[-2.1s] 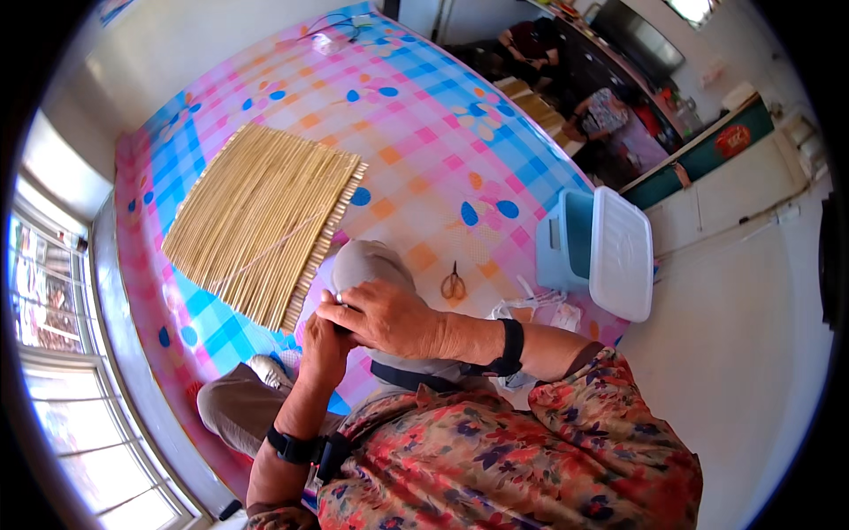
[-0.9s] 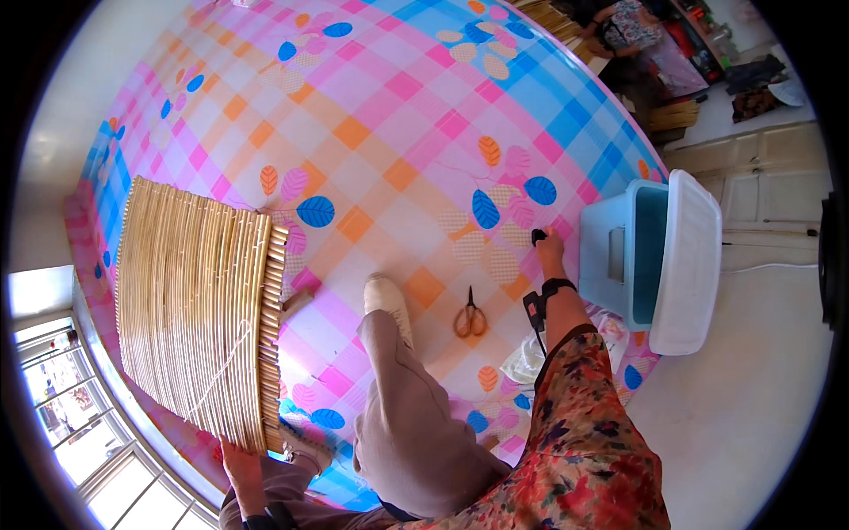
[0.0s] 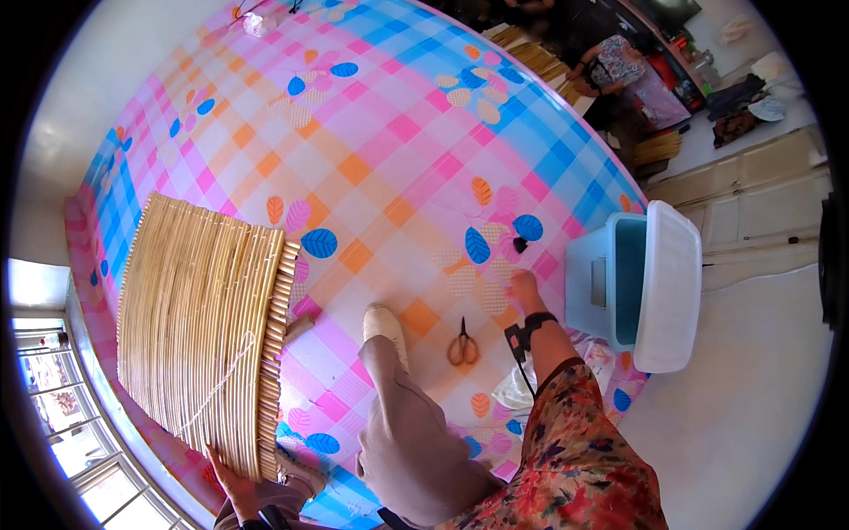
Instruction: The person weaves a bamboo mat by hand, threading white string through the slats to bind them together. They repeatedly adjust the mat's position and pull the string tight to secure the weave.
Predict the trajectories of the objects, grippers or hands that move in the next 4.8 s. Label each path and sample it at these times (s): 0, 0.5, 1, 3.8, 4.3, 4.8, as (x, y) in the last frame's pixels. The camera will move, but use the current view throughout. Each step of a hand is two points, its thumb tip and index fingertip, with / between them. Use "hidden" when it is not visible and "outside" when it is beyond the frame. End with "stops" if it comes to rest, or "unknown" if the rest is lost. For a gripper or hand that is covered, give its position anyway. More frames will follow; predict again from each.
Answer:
woven bamboo mat: (204, 331) (194, 352) (98, 451) (373, 491) (331, 474) (226, 466)
white string with needle: (223, 379) (194, 398) outside hidden hidden outside
left hand: (209, 451)/(218, 439) (201, 453)/(204, 437) outside outside outside outside
right hand: (503, 283)/(502, 277) (435, 273)/(426, 259) outside unknown

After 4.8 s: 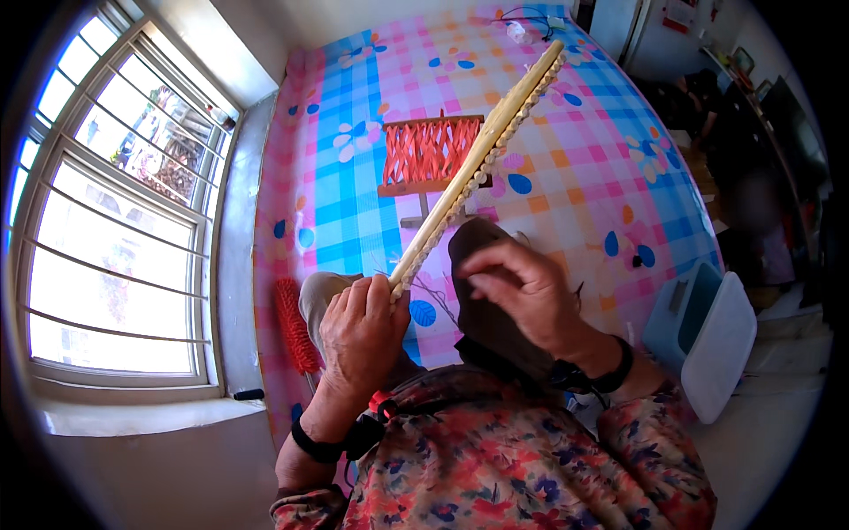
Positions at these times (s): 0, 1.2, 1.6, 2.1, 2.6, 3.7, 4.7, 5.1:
woven bamboo mat: (478, 166) (483, 202) (489, 169) (484, 181) (475, 188) (450, 249) (468, 229) (467, 226)
white string with needle: (435, 294) (448, 320) (424, 280) (437, 298) (449, 316) hidden hidden hidden
left hand: (404, 297)/(384, 287) (418, 308)/(405, 296) (416, 289)/(391, 292) (419, 293)/(397, 301) (430, 296)/(406, 297) (442, 363)/(446, 338) (444, 342)/(441, 302) (450, 337)/(443, 299)
right hand: (470, 281)/(467, 268) (450, 309)/(444, 294) (428, 288)/(431, 276) (443, 300)/(455, 297) (452, 303)/(449, 287) (520, 355)/(514, 343) (492, 317)/(491, 334) (489, 315)/(486, 322)

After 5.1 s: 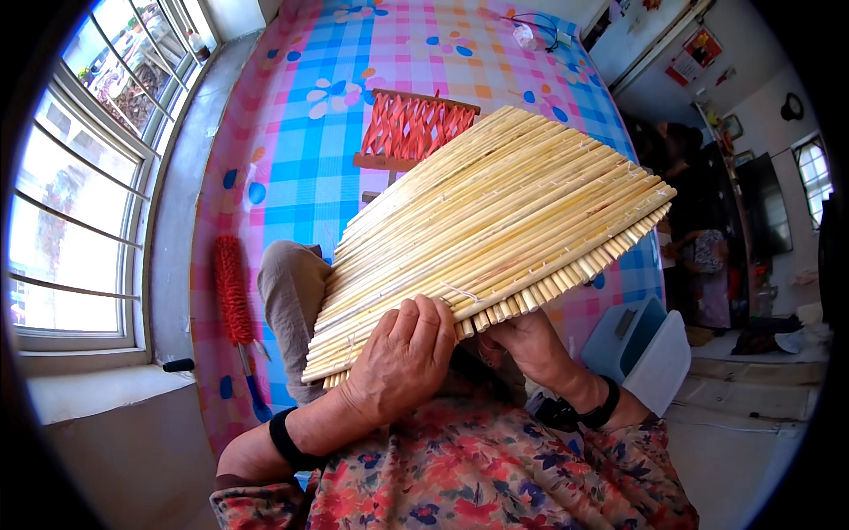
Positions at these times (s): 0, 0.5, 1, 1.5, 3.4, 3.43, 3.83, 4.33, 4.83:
woven bamboo mat: (484, 225) (478, 226) (459, 224) (388, 235) (297, 286) stops
white string with needle: hidden hidden hidden hidden (363, 294) (365, 296) (370, 284) (333, 325) (329, 286)
left hand: (441, 340)/(443, 300) (435, 344)/(440, 300) (411, 314)/(420, 273) (352, 302)/(362, 269) (339, 343)/(336, 322) (346, 341)/(346, 320) (357, 313)/(369, 322) (304, 350)/(311, 351) (298, 319)/(302, 318)
right hand: (482, 321)/(475, 327) (476, 313)/(461, 309) (473, 304)/(458, 289) (453, 353)/(446, 339) (368, 290)/(358, 278) (367, 291)/(359, 280) (369, 282)/(378, 281) (373, 285)/(378, 279) (356, 257)/(351, 265)

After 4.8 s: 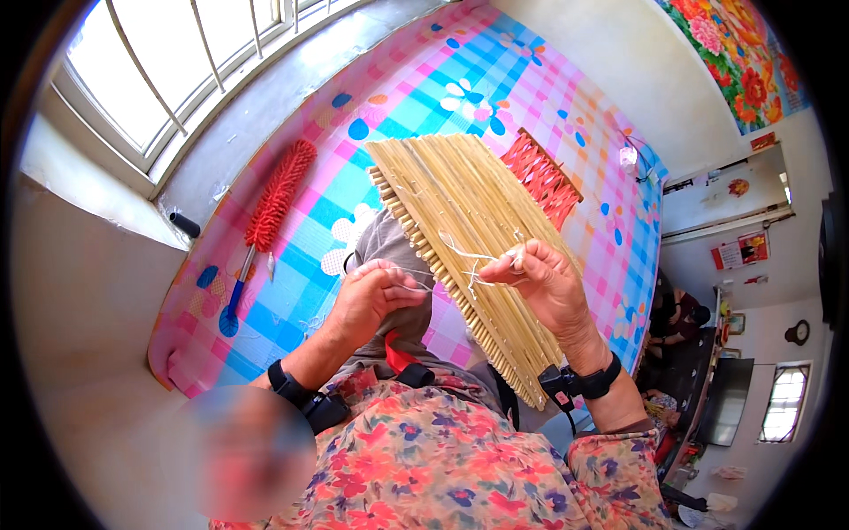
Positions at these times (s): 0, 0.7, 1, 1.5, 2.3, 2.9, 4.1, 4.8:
white string with needle: (467, 262) (488, 261) (487, 260) (498, 257) (501, 285) (459, 276) (458, 276) (474, 260)
left hand: (391, 268)/(396, 269) (416, 282)/(421, 299) (396, 267)/(409, 288) (392, 256)/(427, 279) (416, 258)/(425, 278) (415, 257)/(408, 294) (422, 255)/(414, 300) (411, 252)/(431, 288)
right hand: (531, 258)/(516, 260) (551, 223)/(539, 226) (547, 222)/(535, 225) (564, 223)/(553, 226) (544, 296)/(544, 290) (469, 272)/(470, 267) (468, 271)/(472, 266) (493, 251)/(497, 244)

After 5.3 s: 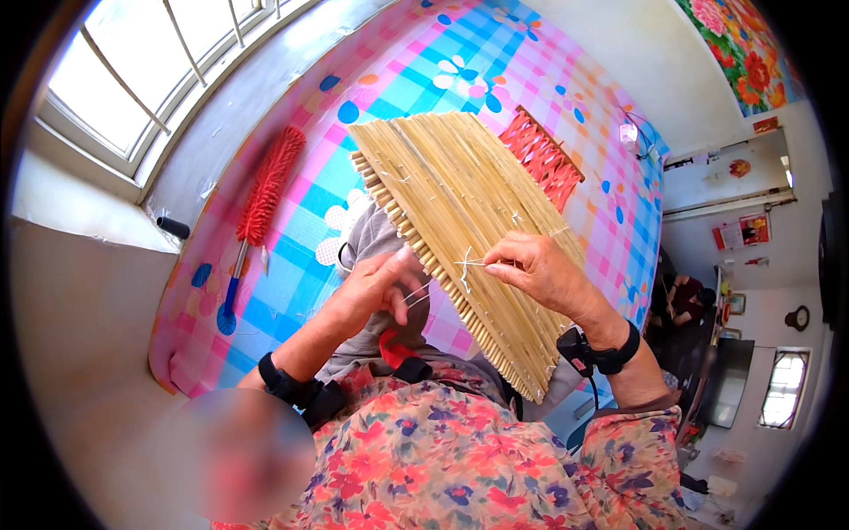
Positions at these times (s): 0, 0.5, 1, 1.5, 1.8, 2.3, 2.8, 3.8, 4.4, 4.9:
white string with needle: (467, 264) (479, 257) (476, 254) (474, 249) (482, 263) (494, 268) (540, 261) (571, 258) (552, 284) (571, 285)
left hand: (400, 247)/(419, 269) (441, 246)/(433, 290) (413, 242)/(416, 280) (392, 254)/(414, 269) (408, 246)/(409, 283) (435, 240)/(424, 271) (432, 242)/(436, 250) (411, 262)/(437, 248) stops
right hand: (488, 269)/(490, 262) (508, 265)/(512, 254) (500, 259)/(498, 243) (499, 254)/(501, 252) (511, 272)/(510, 261) (537, 278)/(540, 275) (598, 264)/(602, 260) (657, 264)/(657, 262) (616, 264)/(595, 285) (614, 284)/(597, 303)

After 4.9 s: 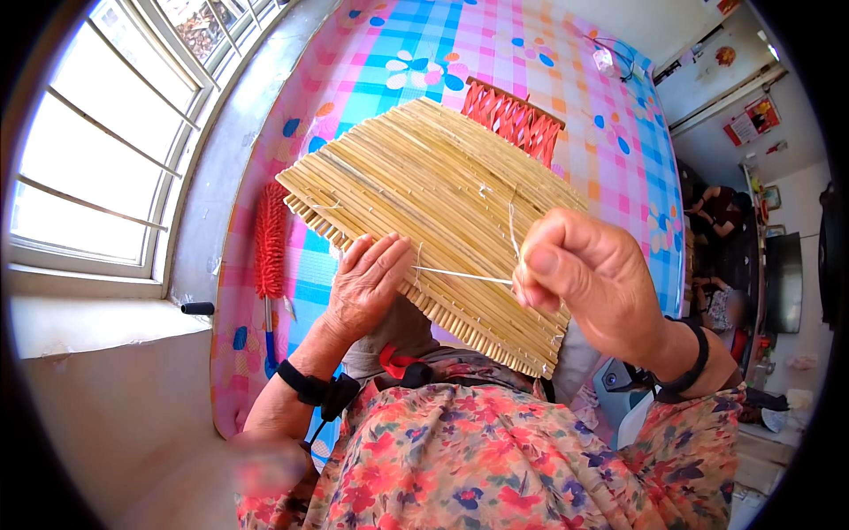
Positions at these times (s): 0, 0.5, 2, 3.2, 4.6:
white string with needle: (478, 277) (499, 271) (523, 283) (555, 210) (508, 240)
left hand: (390, 278)/(408, 251) (392, 311)/(402, 276) (392, 304)/(398, 297) (383, 237)/(388, 229) (376, 265)/(384, 229)
right hand: (533, 260)/(527, 285) (574, 263)/(564, 276) (631, 268)/(630, 266) (730, 241)/(726, 231) (431, 269)/(420, 259)

